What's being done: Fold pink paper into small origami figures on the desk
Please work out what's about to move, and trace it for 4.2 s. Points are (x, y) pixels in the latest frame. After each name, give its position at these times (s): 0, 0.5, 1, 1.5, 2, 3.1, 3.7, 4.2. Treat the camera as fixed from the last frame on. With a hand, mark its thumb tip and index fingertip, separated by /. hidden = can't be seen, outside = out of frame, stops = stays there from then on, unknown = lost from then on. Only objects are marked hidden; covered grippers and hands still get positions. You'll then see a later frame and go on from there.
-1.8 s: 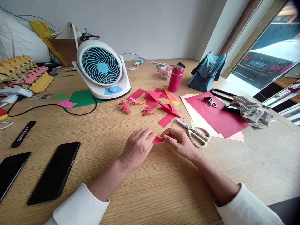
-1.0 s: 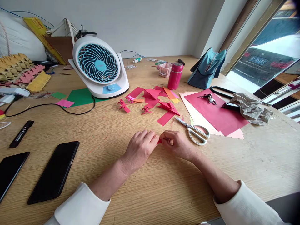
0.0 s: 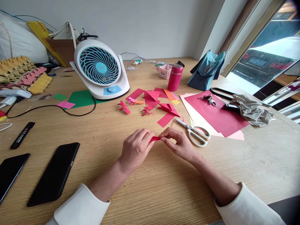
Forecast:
left hand: (152, 138)/(153, 138) (155, 141)/(155, 142) (152, 138)/(153, 139) (156, 141)/(158, 138) (158, 142)/(160, 141) (161, 138)/(157, 138) (153, 134)/(160, 137) (156, 138)/(158, 138)

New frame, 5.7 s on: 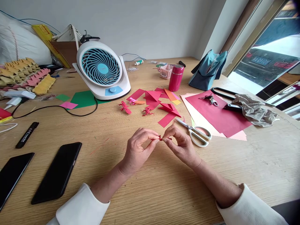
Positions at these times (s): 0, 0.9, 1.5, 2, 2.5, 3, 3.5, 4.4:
folded pink origami paper: (161, 139) (161, 139) (160, 135) (160, 139) (159, 136) (159, 132) (164, 135) (159, 137)
left hand: (158, 139)/(160, 142) (155, 137)/(156, 141) (153, 135)/(154, 138) (156, 138)/(158, 141) (155, 136)/(156, 139) (152, 138)/(154, 140) (159, 147)/(163, 146) (153, 137)/(156, 134)
right hand: (164, 139)/(165, 141) (163, 139)/(163, 141) (165, 135)/(164, 136) (164, 137)/(164, 141) (166, 135)/(165, 138) (166, 131)/(165, 139) (166, 133)/(166, 140) (163, 136)/(163, 129)

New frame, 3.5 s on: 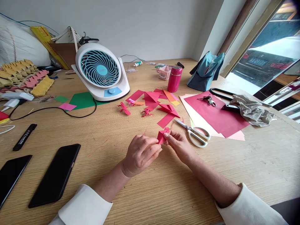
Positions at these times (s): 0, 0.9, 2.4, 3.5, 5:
left hand: (158, 148)/(162, 147) (152, 138)/(155, 135) (156, 141)/(158, 140) (154, 143)/(157, 149) (155, 140)/(152, 148)
right hand: (165, 133)/(165, 141) (163, 137)/(162, 130) (162, 136)/(164, 139) (160, 137)/(162, 139) (163, 134)/(167, 136)

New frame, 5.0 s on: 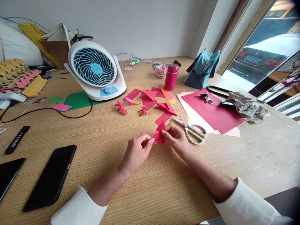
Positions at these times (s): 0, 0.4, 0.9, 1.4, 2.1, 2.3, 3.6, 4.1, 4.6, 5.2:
folded pink origami paper: (159, 134) (157, 135) (154, 146) (155, 144) (152, 139) (152, 139) (153, 145) (155, 145) stops
left hand: (152, 139)/(149, 147) (150, 133)/(149, 144) (153, 134)/(159, 135) (152, 135)/(160, 134) (155, 144)/(155, 139) (157, 143)/(157, 144) (155, 138)/(162, 139) (157, 137)/(165, 140) (159, 140)/(165, 141) (160, 142)/(164, 141)
right hand: (160, 132)/(165, 134) (160, 133)/(163, 135) (156, 140)/(158, 143) (156, 139)/(158, 141) (156, 137)/(158, 139) (156, 138)/(158, 140) (156, 140)/(157, 144) (159, 137)/(161, 141) (160, 137)/(160, 140) (160, 138)/(158, 142)

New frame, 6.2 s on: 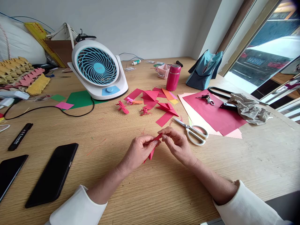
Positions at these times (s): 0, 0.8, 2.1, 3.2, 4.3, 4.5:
left hand: (161, 141)/(162, 146) (161, 140)/(160, 147) (159, 139)/(159, 136) (157, 138)/(154, 142) (154, 136)/(154, 140) (153, 137)/(154, 140)
right hand: (162, 136)/(159, 135) (161, 136)/(159, 138) (163, 134)/(165, 137) (158, 148)/(154, 149) (159, 137)/(158, 134) (156, 138)/(158, 141)

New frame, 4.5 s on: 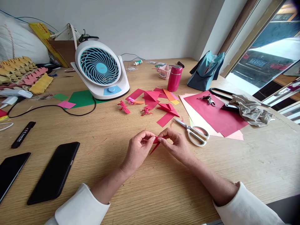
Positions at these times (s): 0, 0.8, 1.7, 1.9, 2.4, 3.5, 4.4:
folded pink origami paper: (156, 142) (157, 142) (161, 140) (162, 139) (161, 137) (163, 141) (163, 140)
right hand: (157, 138)/(159, 141) (160, 138)/(161, 141) (163, 136)/(164, 140) (165, 133)/(166, 137) (164, 134)/(165, 136) (160, 138)/(159, 142) (161, 137)/(161, 141)

